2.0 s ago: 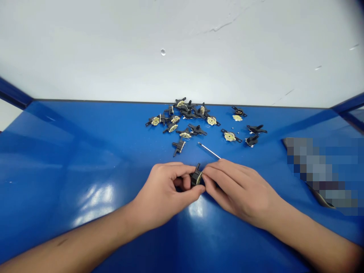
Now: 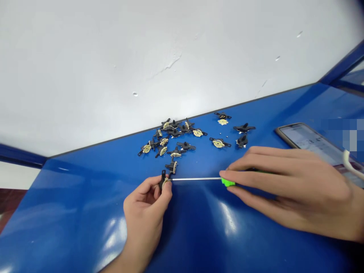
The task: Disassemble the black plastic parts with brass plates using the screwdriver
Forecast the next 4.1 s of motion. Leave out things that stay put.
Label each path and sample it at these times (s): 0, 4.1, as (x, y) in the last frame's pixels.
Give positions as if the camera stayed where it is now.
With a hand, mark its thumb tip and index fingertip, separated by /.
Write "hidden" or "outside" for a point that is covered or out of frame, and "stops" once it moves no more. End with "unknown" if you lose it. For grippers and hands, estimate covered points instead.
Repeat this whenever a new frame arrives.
left hand: (170, 180)/(169, 182) (166, 175)/(164, 180)

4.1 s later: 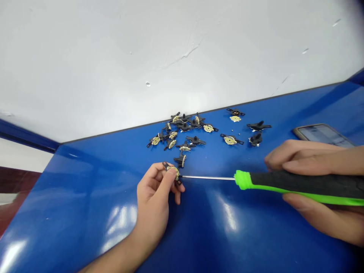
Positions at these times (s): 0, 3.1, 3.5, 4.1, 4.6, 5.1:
green and black screwdriver: hidden (246, 176) (248, 176) (245, 173) (248, 185) (251, 210)
left hand: (176, 167)/(173, 172) (180, 173)/(172, 184) (180, 173)/(172, 184) (180, 172)/(172, 183) (184, 177)/(176, 183) (181, 172)/(174, 182)

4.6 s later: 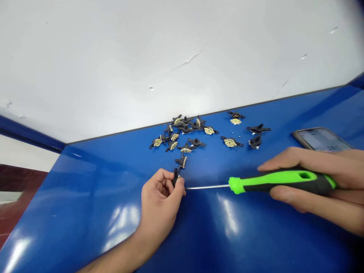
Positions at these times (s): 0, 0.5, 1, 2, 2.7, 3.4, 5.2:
green and black screwdriver: (246, 184) (248, 207) (224, 221) (218, 220) (234, 219) (248, 161) hidden
black plastic part with brass plate: (177, 177) (179, 169) (187, 151) hidden hidden hidden hidden
black plastic part: (255, 142) (255, 142) (255, 142) (257, 137) (193, 146) (180, 163) (183, 163)
brass plate: hidden hidden hidden hidden (195, 145) (181, 164) (185, 162)
left hand: (185, 176)/(177, 182) (182, 171)/(175, 181) (195, 152)/(194, 151) (260, 142)/(252, 137) (195, 141)/(193, 134) (180, 160)/(188, 154) (185, 162)/(188, 159)
right hand: (269, 186)/(260, 174) (256, 186)/(259, 183) (227, 212)/(228, 198) (221, 211)/(220, 199) (235, 221)/(234, 194) (255, 160)/(277, 156) unknown

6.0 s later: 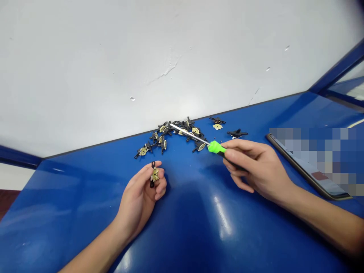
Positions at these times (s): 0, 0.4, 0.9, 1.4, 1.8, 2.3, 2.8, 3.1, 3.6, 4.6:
green and black screwdriver: (214, 147) (208, 172) (205, 174) (207, 177) (206, 179) (204, 169) (203, 168) (204, 168) (209, 181) (208, 183)
left hand: (154, 166)/(161, 163) (153, 166)/(159, 168) (154, 166)/(159, 168) (159, 169)/(160, 171) (160, 169)/(158, 173) (159, 168)/(156, 175) (160, 168)/(156, 175) (160, 167)/(157, 174) (160, 168)/(159, 177) (154, 166)/(157, 174)
right hand: (223, 152)/(219, 151) (217, 178)/(204, 166) (214, 179)/(201, 168) (212, 174)/(231, 195) (219, 185)/(208, 177) (219, 161)/(213, 145) (215, 170)/(218, 143) (213, 174)/(215, 145) (208, 181)/(206, 165) (207, 189)/(204, 183)

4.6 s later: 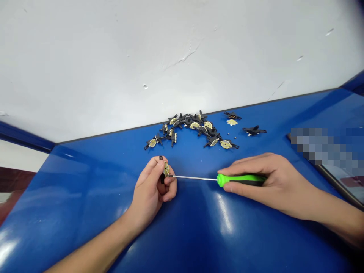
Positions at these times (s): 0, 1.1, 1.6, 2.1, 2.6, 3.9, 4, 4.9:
green and black screwdriver: (222, 180) (222, 185) (223, 182) (223, 177) (222, 169) (219, 168) (220, 166) (222, 171)
right hand: (222, 186)/(217, 179) (222, 189)/(219, 194) (224, 188)/(229, 193) (224, 179)/(229, 164) (228, 171)/(231, 155) (229, 160)/(226, 158) (227, 170)/(226, 148) (229, 172)/(229, 162)

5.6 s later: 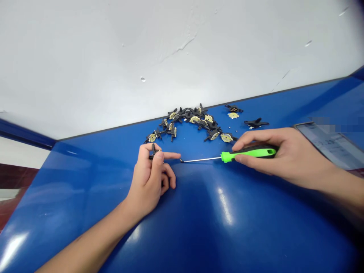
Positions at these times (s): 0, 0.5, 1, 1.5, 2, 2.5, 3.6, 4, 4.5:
green and black screwdriver: (227, 157) (235, 151) (224, 133) (245, 167) (211, 189) (199, 169) (193, 192) (211, 164) (219, 146)
black plastic part: (154, 154) (164, 159) (154, 154) (171, 171) (181, 171) (173, 178) (176, 176) (175, 178) (174, 180)
brass plate: hidden hidden (158, 156) (175, 172) (176, 175) (177, 177) (179, 176) (191, 169) (204, 161)
left hand: (165, 150)/(161, 156) (176, 159)/(170, 161) (159, 147)/(160, 155) (179, 161)/(179, 169) (194, 169)/(193, 178) (181, 163)/(180, 174) (179, 167)/(179, 188) (175, 168)/(181, 178) (175, 169)/(179, 180)
right hand: (232, 158)/(235, 153) (240, 150)/(243, 146) (243, 132)/(226, 137) (222, 193)/(222, 182) (193, 187)/(211, 211) (188, 175)/(189, 179) (185, 190)/(180, 196) (201, 167)/(200, 169) (207, 157)/(218, 154)

